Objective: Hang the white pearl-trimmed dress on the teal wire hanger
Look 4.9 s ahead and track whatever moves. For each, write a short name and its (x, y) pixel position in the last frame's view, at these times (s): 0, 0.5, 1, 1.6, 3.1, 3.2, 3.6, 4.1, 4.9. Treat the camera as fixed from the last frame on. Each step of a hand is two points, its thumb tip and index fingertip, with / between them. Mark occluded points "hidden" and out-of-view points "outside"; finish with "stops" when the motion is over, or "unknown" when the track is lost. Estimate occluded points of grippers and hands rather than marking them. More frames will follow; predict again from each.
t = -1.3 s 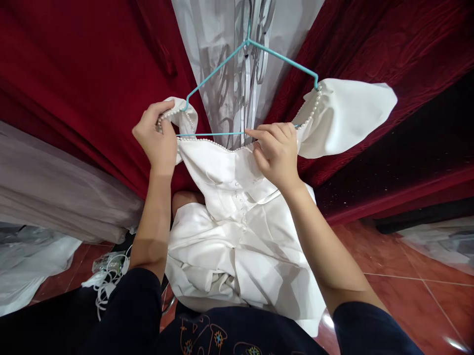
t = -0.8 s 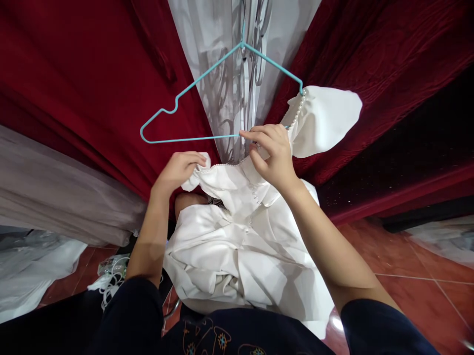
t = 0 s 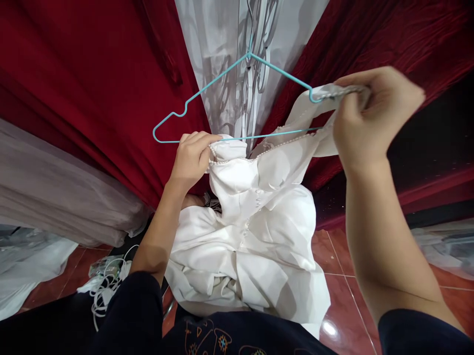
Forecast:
white pearl-trimmed dress: (247, 215) (246, 222) (241, 226) (240, 221) (246, 212) (244, 203) (247, 216) (258, 217) (247, 221)
teal wire hanger: (247, 101) (255, 100) (263, 101) (254, 102) (251, 110) (251, 110) (250, 112) (254, 107) (249, 110)
left hand: (209, 148)/(224, 143) (212, 148)/(230, 142) (206, 162)/(216, 157) (174, 90)/(167, 86) (222, 150)/(240, 153) unknown
right hand: (351, 99)/(334, 84) (311, 156)/(302, 156) (286, 136)/(275, 136) (277, 140)/(269, 138) (363, 113)/(364, 103) (361, 117)/(361, 107) (371, 97)/(380, 89) (370, 96)/(386, 86) (248, 156)/(241, 149)

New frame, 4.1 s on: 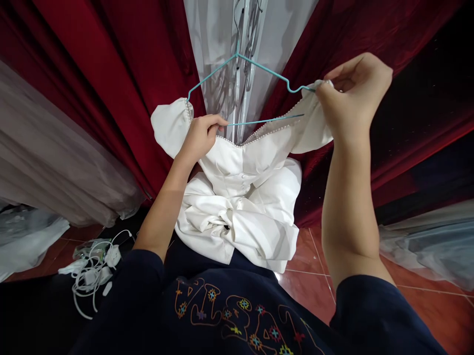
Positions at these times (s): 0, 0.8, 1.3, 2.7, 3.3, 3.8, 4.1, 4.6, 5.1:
white pearl-trimmed dress: (241, 187) (232, 193) (229, 191) (232, 193) (231, 190) (236, 193) (237, 196) (235, 199) (234, 199)
left hand: (215, 127)/(229, 127) (216, 130)/(227, 128) (192, 102)/(191, 97) (218, 125)/(219, 120) (210, 122)/(214, 124) (213, 122)/(216, 123) (217, 122)/(219, 124) (218, 130)/(227, 127) (184, 137)/(182, 135)
right hand: (320, 91)/(326, 82) (236, 135)/(230, 130) (235, 135)/(228, 128) (235, 134)/(227, 125) (276, 101)/(271, 92) (317, 108)/(310, 108) (304, 117)/(297, 113) (247, 125)/(241, 124) (248, 127)/(241, 124)

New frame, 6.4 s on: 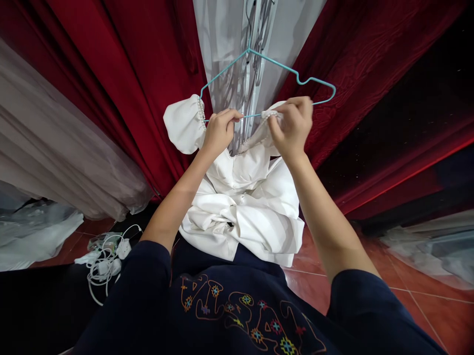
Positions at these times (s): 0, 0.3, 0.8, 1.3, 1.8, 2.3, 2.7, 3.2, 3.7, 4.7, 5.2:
teal wire hanger: (253, 87) (246, 88) (244, 88) (243, 89) (246, 89) (249, 92) (250, 88) (245, 87) stops
left hand: (230, 123)/(242, 123) (222, 122)/(234, 123) (219, 123)/(233, 124) (221, 123)/(234, 124) (225, 122)/(238, 123) (212, 121)/(202, 95) (185, 88)/(193, 90) (182, 124)/(184, 125) (211, 128)/(219, 129) (208, 122)/(218, 123) (207, 119)/(216, 122)
right hand: (272, 114)/(272, 117) (321, 112)/(321, 117) (325, 108)/(325, 108) (297, 88)/(302, 92) (252, 111)/(249, 108) (244, 129)/(239, 120) (251, 126)/(241, 122) (250, 127)/(240, 121) (243, 128)/(234, 120) (307, 91)/(300, 83) (338, 87)/(328, 81)

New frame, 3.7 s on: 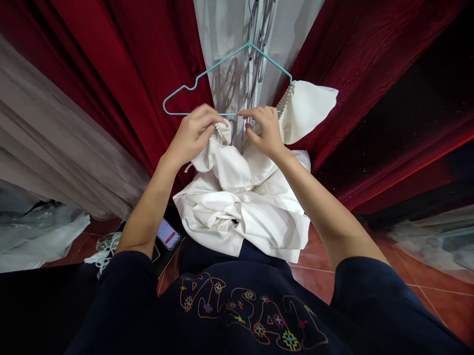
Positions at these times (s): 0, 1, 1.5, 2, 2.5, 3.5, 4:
teal wire hanger: (246, 84) (246, 84) (244, 84) (243, 84) (257, 85) (255, 87) (260, 87)
left hand: (215, 126)/(223, 127) (212, 121)/(221, 121) (210, 117)/(219, 120) (210, 118)/(218, 120) (218, 124)/(230, 124) (171, 58)/(174, 56) (197, 115)/(211, 124)
right hand: (247, 126)/(237, 118) (310, 86)/(302, 78) (341, 81)/(331, 76) (322, 121)/(312, 117) (262, 116)/(257, 117) stops

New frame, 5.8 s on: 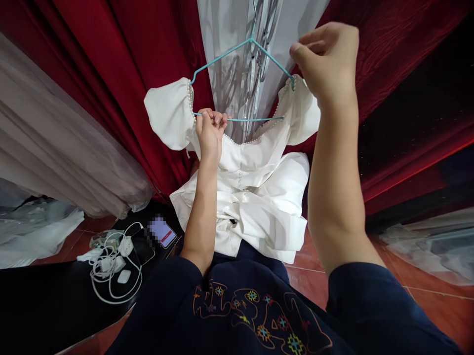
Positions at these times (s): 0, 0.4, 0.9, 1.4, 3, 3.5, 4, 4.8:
teal wire hanger: (246, 85) (249, 86) (259, 86) (259, 87) (249, 85) (257, 83) (265, 86) (258, 85)
left hand: (206, 110)/(212, 118) (208, 111)/(213, 119) (221, 121)/(232, 127) (193, 91)/(197, 89) (192, 114)/(206, 123) (198, 117)/(212, 119) (163, 121)/(170, 116) (161, 68)/(175, 59)
right hand: (293, 52)/(294, 45) (247, 116)/(244, 121) (277, 116)/(268, 120) (268, 121)/(262, 120) (350, 96)/(348, 104) (278, 115)/(271, 112) (284, 115)/(274, 116) (275, 116)/(267, 116)

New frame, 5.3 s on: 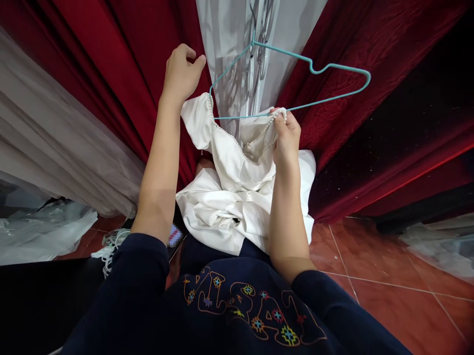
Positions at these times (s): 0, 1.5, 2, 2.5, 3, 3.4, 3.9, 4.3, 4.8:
white pearl-trimmed dress: (243, 187) hidden (243, 178) (243, 182) (243, 182) (242, 183) (242, 180) stops
teal wire hanger: (265, 83) (246, 82) (244, 82) (244, 85) (248, 83) (255, 84) (258, 85) (254, 84) (249, 80)
left hand: (201, 61)/(202, 62) (204, 98)/(215, 111) (203, 99)/(215, 112) (201, 99)/(215, 114) (211, 106)/(220, 114) (220, 127)/(228, 129) (209, 101)/(200, 94) (169, 111)/(165, 109) (213, 108)/(219, 112)

